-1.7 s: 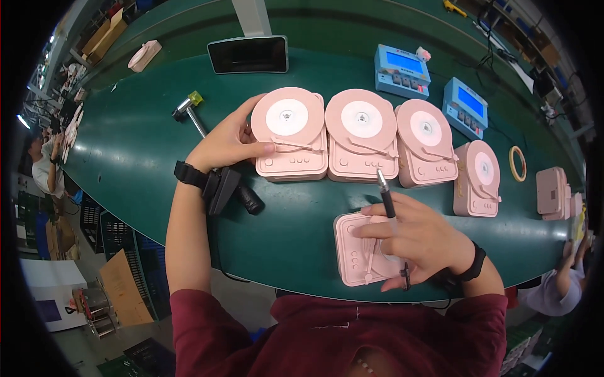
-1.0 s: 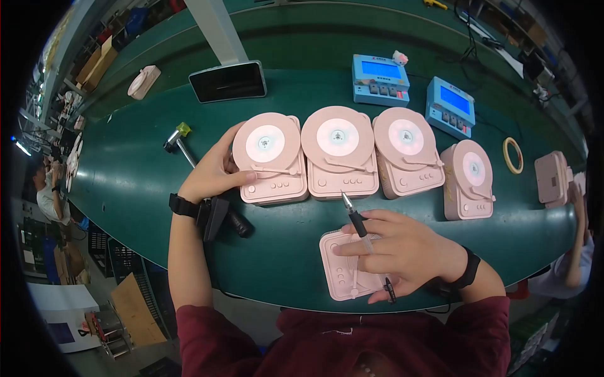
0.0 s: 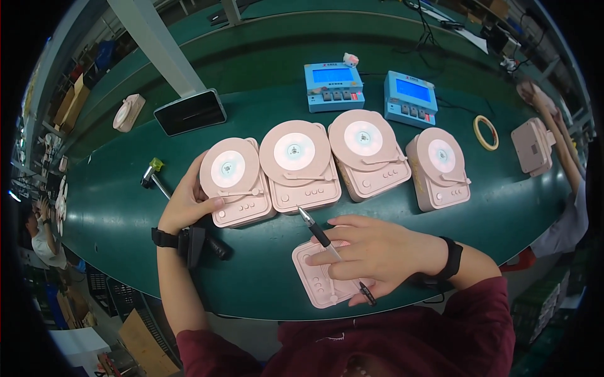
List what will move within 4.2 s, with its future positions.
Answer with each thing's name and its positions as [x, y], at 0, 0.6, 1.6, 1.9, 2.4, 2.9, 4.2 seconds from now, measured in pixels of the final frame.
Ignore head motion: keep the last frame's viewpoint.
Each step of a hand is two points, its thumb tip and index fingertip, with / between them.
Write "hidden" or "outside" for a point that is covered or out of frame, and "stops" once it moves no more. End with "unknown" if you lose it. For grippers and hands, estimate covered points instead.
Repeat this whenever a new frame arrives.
pink record-player speaker: [338, 267] [345, 257] [360, 250] stops
black pen: [335, 254] [323, 290] [479, 189] [475, 190] [474, 189] [478, 188] [468, 164]
left hand: [223, 202]/[213, 150] [224, 201]/[214, 151] [220, 204]/[210, 152] [219, 204]/[209, 153] [219, 206]/[208, 153] [229, 204]/[216, 152] [207, 179]/[208, 150]
right hand: [351, 303]/[346, 275] [343, 301]/[330, 296] [459, 193]/[473, 188] [457, 192]/[471, 187] [454, 193]/[469, 188] [459, 191]/[474, 185] [428, 216]/[442, 194]

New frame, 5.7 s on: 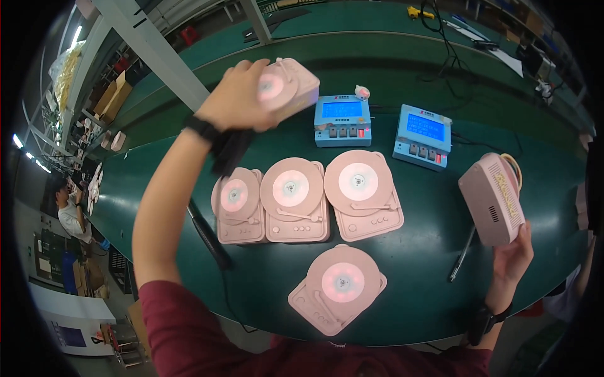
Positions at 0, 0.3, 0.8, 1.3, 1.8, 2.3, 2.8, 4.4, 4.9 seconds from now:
pink record-player speaker: [493, 200] [512, 193] [532, 192] [538, 201] [541, 204] [546, 212] [553, 212] stops
pink record-player speaker: [281, 90] [237, 253] [291, 291] [297, 286] [299, 284] [308, 278] [301, 282] stops
left hand: [271, 118]/[267, 67] [206, 255]/[248, 223] [264, 272]/[311, 280] [299, 297]/[319, 235] [299, 291]/[309, 231] [287, 286]/[293, 224] [259, 253]/[260, 210] [247, 205]/[225, 160] [264, 220]/[238, 163]
right hand: [523, 229]/[517, 224] [539, 224]/[532, 209] [550, 216]/[545, 204] [554, 219]/[550, 212] [555, 223]/[551, 216] [562, 226]/[558, 218] [498, 200]/[509, 172] [323, 238]/[296, 227] [336, 231]/[296, 228]

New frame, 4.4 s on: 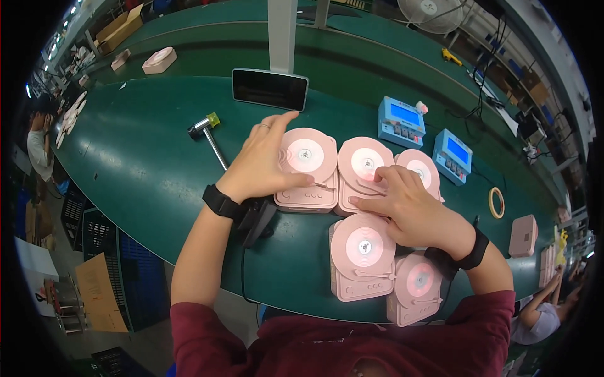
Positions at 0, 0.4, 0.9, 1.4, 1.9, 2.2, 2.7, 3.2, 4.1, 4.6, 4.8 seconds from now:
pink record-player speaker: [307, 170] [307, 170] [307, 170] [307, 170] [307, 170] [307, 170] [306, 169] [302, 168] [352, 164] stops
pink record-player speaker: [364, 174] [364, 174] [364, 174] [364, 174] [364, 176] [367, 168] [356, 162] [413, 117] [516, 235] stops
pink record-player speaker: [418, 172] [418, 172] [418, 172] [418, 172] [418, 172] [418, 172] [418, 172] [418, 172] [418, 172] [418, 172] [424, 190]
left hand: [306, 171]/[294, 117] [317, 191]/[301, 126] [295, 137]/[286, 117] [282, 125]/[287, 123] [288, 127]/[289, 123] [290, 128]/[291, 124] [297, 137]/[289, 128] [289, 141]/[281, 135] [333, 160]/[332, 137] [301, 147]/[298, 133] [304, 149]/[301, 133]
right hand: [383, 218]/[358, 203] [392, 213]/[358, 204] [381, 210]/[355, 203] [383, 211]/[356, 203] [385, 207]/[358, 202] [387, 200]/[369, 172] [350, 190]/[360, 135] [451, 108]/[419, 108] [529, 246]/[527, 238] [459, 210]/[468, 178] [431, 205]/[436, 171]

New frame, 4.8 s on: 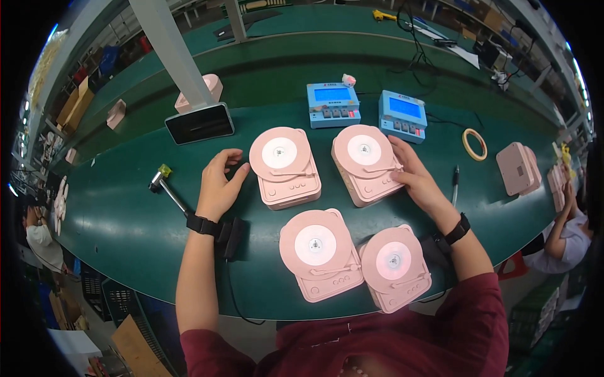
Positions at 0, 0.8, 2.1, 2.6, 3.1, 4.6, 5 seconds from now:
pink record-player speaker: [285, 167] [285, 167] [285, 167] [285, 167] [285, 167] [285, 167] [332, 156]
pink record-player speaker: [368, 164] [362, 163] [364, 164] [367, 165] [396, 138] [508, 172] [508, 172]
pink record-player speaker: [198, 93] [198, 93] [270, 79] [281, 63] [202, 175] [276, 186] [278, 186]
left hand: [244, 166]/[238, 152] [244, 167]/[237, 152] [260, 94]/[265, 57] [266, 80]/[290, 40] [209, 192]/[184, 146] [261, 179]/[250, 158] [262, 181]/[251, 159]
right hand: [390, 175]/[387, 136] [384, 183]/[378, 147] [368, 208]/[365, 198] [369, 211]/[373, 187] [397, 186]/[401, 168] [432, 147]/[430, 111] [356, 173]/[346, 125]

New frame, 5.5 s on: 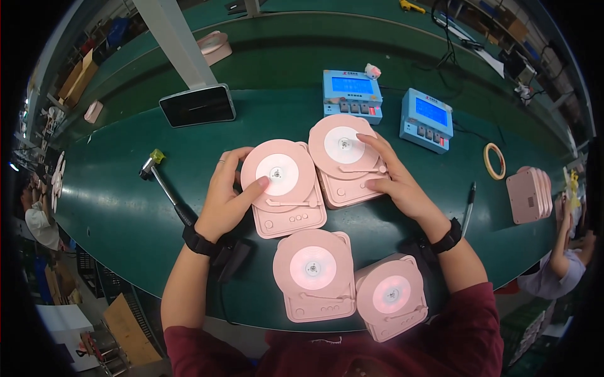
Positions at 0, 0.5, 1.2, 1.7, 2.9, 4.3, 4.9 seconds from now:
pink record-player speaker: [348, 159] [349, 159] [345, 158] [347, 159] [506, 195] [514, 190] [514, 196]
pink record-player speaker: [391, 297] [391, 297] [391, 297] [391, 297] [391, 297] [391, 297] [389, 280]
pink record-player speaker: [283, 188] [283, 186] [283, 186] [285, 185] [337, 184] stops
pink record-player speaker: [214, 47] [214, 47] [214, 47] [214, 47] [214, 47] [232, 149] [262, 174]
left hand: [264, 179]/[253, 152] [265, 179]/[254, 151] [266, 178]/[255, 150] [267, 177]/[257, 151] [290, 170]/[286, 141] [254, 114]/[211, 101] [255, 200]/[243, 130]
right hand: [369, 188]/[356, 135] [364, 186]/[355, 137] [358, 210]/[346, 193] [362, 204]/[349, 192] [504, 224]/[515, 213] [526, 218]/[529, 208] [383, 321]/[407, 263]

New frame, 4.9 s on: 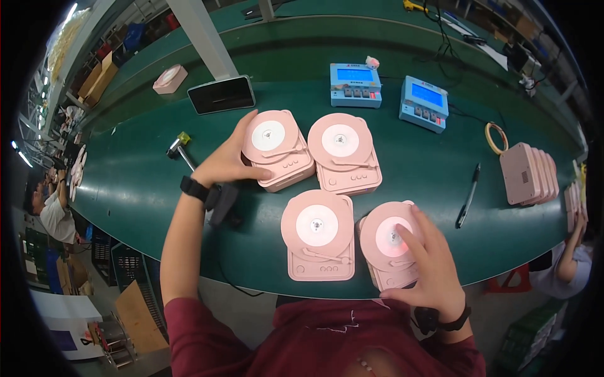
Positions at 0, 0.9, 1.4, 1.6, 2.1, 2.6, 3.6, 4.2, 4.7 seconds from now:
pink record-player speaker: [391, 244] [423, 190] stops
pink record-player speaker: [318, 235] [320, 235] [320, 235] [319, 234] [319, 235] [324, 235] [331, 236] stops
left hand: [270, 171]/[261, 114] [276, 173]/[257, 115] [276, 174]/[257, 115] [276, 174]/[256, 114] [276, 173]/[255, 113] [263, 144]/[253, 116] [270, 163]/[256, 116] stops
right hand: [387, 290]/[407, 227] [344, 273]/[348, 217] [337, 269]/[331, 226] [336, 269]/[332, 225] [330, 270]/[328, 224] [330, 282]/[310, 268] [348, 285]/[325, 282] [336, 285]/[318, 276] [333, 284]/[324, 275]

